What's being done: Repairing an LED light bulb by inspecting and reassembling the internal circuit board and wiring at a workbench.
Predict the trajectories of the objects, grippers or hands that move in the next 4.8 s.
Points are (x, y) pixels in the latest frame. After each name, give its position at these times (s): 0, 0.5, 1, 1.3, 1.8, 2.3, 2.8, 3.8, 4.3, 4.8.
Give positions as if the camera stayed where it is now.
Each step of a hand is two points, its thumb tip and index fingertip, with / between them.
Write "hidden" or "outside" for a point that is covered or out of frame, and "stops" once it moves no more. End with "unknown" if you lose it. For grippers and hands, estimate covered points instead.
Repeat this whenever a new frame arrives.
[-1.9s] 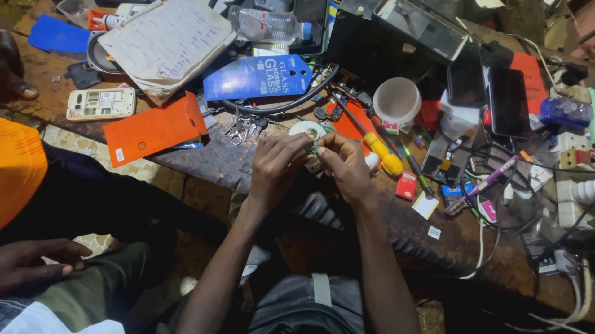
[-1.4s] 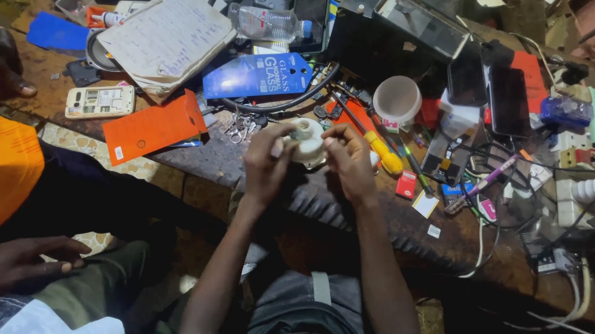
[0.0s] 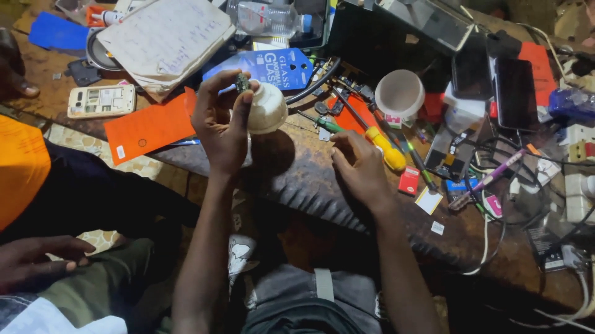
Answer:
white LED bulb housing with green circuit board: (263, 106) (282, 101) (261, 83) (259, 82) (283, 104) (315, 148) (314, 146) (309, 142) (307, 129) (303, 126)
tiny metal connector: hidden hidden hidden hidden hidden hidden hidden hidden (296, 75) (324, 176)
left hand: (250, 91)/(235, 71) (274, 88)/(265, 69) (250, 66)/(241, 43) (244, 57)/(234, 31) (282, 109)/(270, 88) (334, 185)/(328, 162) (329, 188)/(325, 169) (324, 180)/(313, 163) (314, 162)/(308, 148) (318, 171)/(320, 164)
right hand: (332, 152)/(330, 140) (306, 160)/(303, 150) (280, 195)/(276, 173) (281, 199)/(277, 180) (355, 147)/(350, 139) (306, 111)/(297, 107) (289, 117)/(281, 115) (285, 107)/(283, 106) (292, 80)/(295, 68) (330, 179)/(338, 164)

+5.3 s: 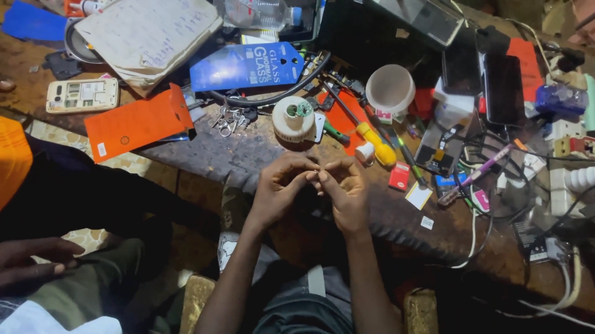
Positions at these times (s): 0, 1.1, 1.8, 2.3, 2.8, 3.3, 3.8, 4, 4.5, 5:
tiny metal connector: (318, 171) (313, 163) hidden hidden hidden hidden hidden hidden (309, 146) (306, 146)
thin black charging cable: (485, 166) (485, 166) (485, 166) (485, 166) (463, 166) (453, 190) (428, 173) (421, 162) (385, 193) (385, 194)
left hand: (314, 172)/(317, 166) (308, 161)/(311, 163) (305, 165)/(305, 173) (305, 162)/(309, 169) (306, 162)/(310, 171) (306, 161)/(308, 168) (314, 158)/(312, 160) (309, 150)/(311, 150) (306, 144)/(307, 143) (303, 145)/(306, 143)
right hand: (320, 173)/(328, 167) (336, 204)/(338, 199) (413, 272)/(409, 276) (520, 157)/(519, 148) (454, 149)/(457, 144) (441, 200)/(447, 192) (394, 122)/(408, 110) (428, 116)/(434, 101) (316, 158)/(314, 144) (313, 156)/(310, 143)

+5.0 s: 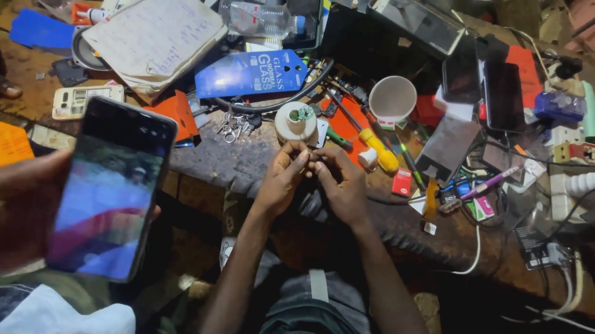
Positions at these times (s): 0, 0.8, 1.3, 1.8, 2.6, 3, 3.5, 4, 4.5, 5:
white LED bulb housing with green circuit board: (296, 122) (296, 122) (296, 122) (296, 122) (305, 125) (312, 126) (314, 132) (308, 132) (301, 133) (299, 136)
thin black charging cable: (389, 200) (391, 203) (393, 206) (390, 199) (413, 190) hidden hidden hidden (424, 188) (421, 185)
left hand: (308, 152)/(310, 150) (316, 153)/(317, 148) (319, 154)/(320, 150) (303, 152)/(307, 146) (314, 134)/(313, 117) (310, 136)/(307, 110) (306, 130)/(307, 112) (306, 129)/(306, 109) (296, 125)/(309, 115) (300, 124)/(308, 113)
right hand: (317, 163)/(315, 151) (321, 157)/(319, 155) (325, 157)/(323, 159) (325, 161)/(324, 155) (331, 119)/(319, 119) (326, 120)/(316, 122) (324, 120)/(317, 125) (306, 121)/(299, 127) (311, 126)/(302, 130) (310, 127)/(300, 131)

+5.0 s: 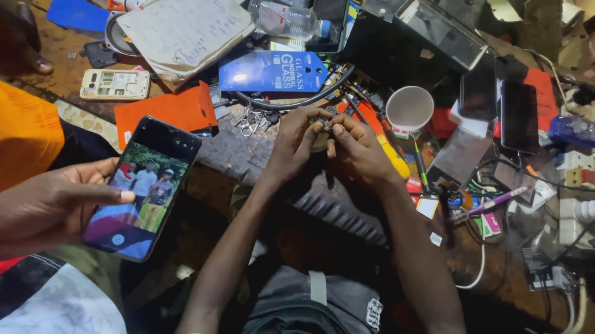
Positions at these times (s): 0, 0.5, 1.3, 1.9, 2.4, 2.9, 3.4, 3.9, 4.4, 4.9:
thin black charging cable: (435, 194) (432, 194) (435, 192) (432, 192) (431, 190) (429, 189) (428, 188) stops
left hand: (322, 123)/(330, 113) (327, 129)/(332, 111) (325, 128)/(330, 109) (329, 131)/(333, 112) (328, 132)/(330, 113) (329, 130)/(332, 113) (329, 131)/(332, 113) (330, 133)/(333, 115) (330, 133)/(333, 116) (331, 140)/(333, 120)
right hand: (332, 126)/(321, 130) (337, 124)/(327, 124) (337, 127)/(328, 129) (334, 128)/(326, 131) (337, 125)/(329, 127) (334, 127)/(325, 131) (334, 128)/(324, 133) (336, 128)/(328, 131) (339, 132)/(329, 133) (341, 135)/(332, 135)

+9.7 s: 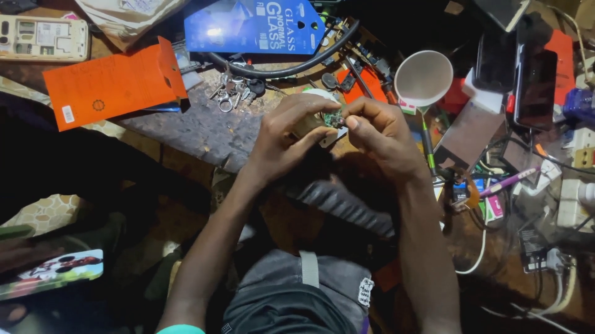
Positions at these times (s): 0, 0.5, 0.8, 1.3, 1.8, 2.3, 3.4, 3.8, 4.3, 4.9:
white LED bulb housing with green circuit board: (321, 114) (317, 115) (317, 117) (309, 113) (319, 115) (327, 114) (321, 113) stops
thin black charging cable: (448, 176) (442, 172) (444, 172) (451, 174) (464, 213) (468, 244) (465, 179) (448, 180) stops
left hand: (336, 130)/(339, 102) (335, 128)/(336, 104) (335, 130)/(336, 106) (331, 123)/(330, 98) (327, 122)/(327, 105) (336, 122)/(333, 102) (335, 126)/(337, 103) (336, 129)/(339, 107) stops
right hand: (349, 120)/(337, 123) (348, 120)/(335, 125) (347, 120)/(333, 122) (375, 127)/(373, 122) (467, 249)/(400, 276) outside (354, 117)/(341, 129) (346, 123)/(334, 132) (346, 124)/(336, 135) (343, 125)/(336, 137)

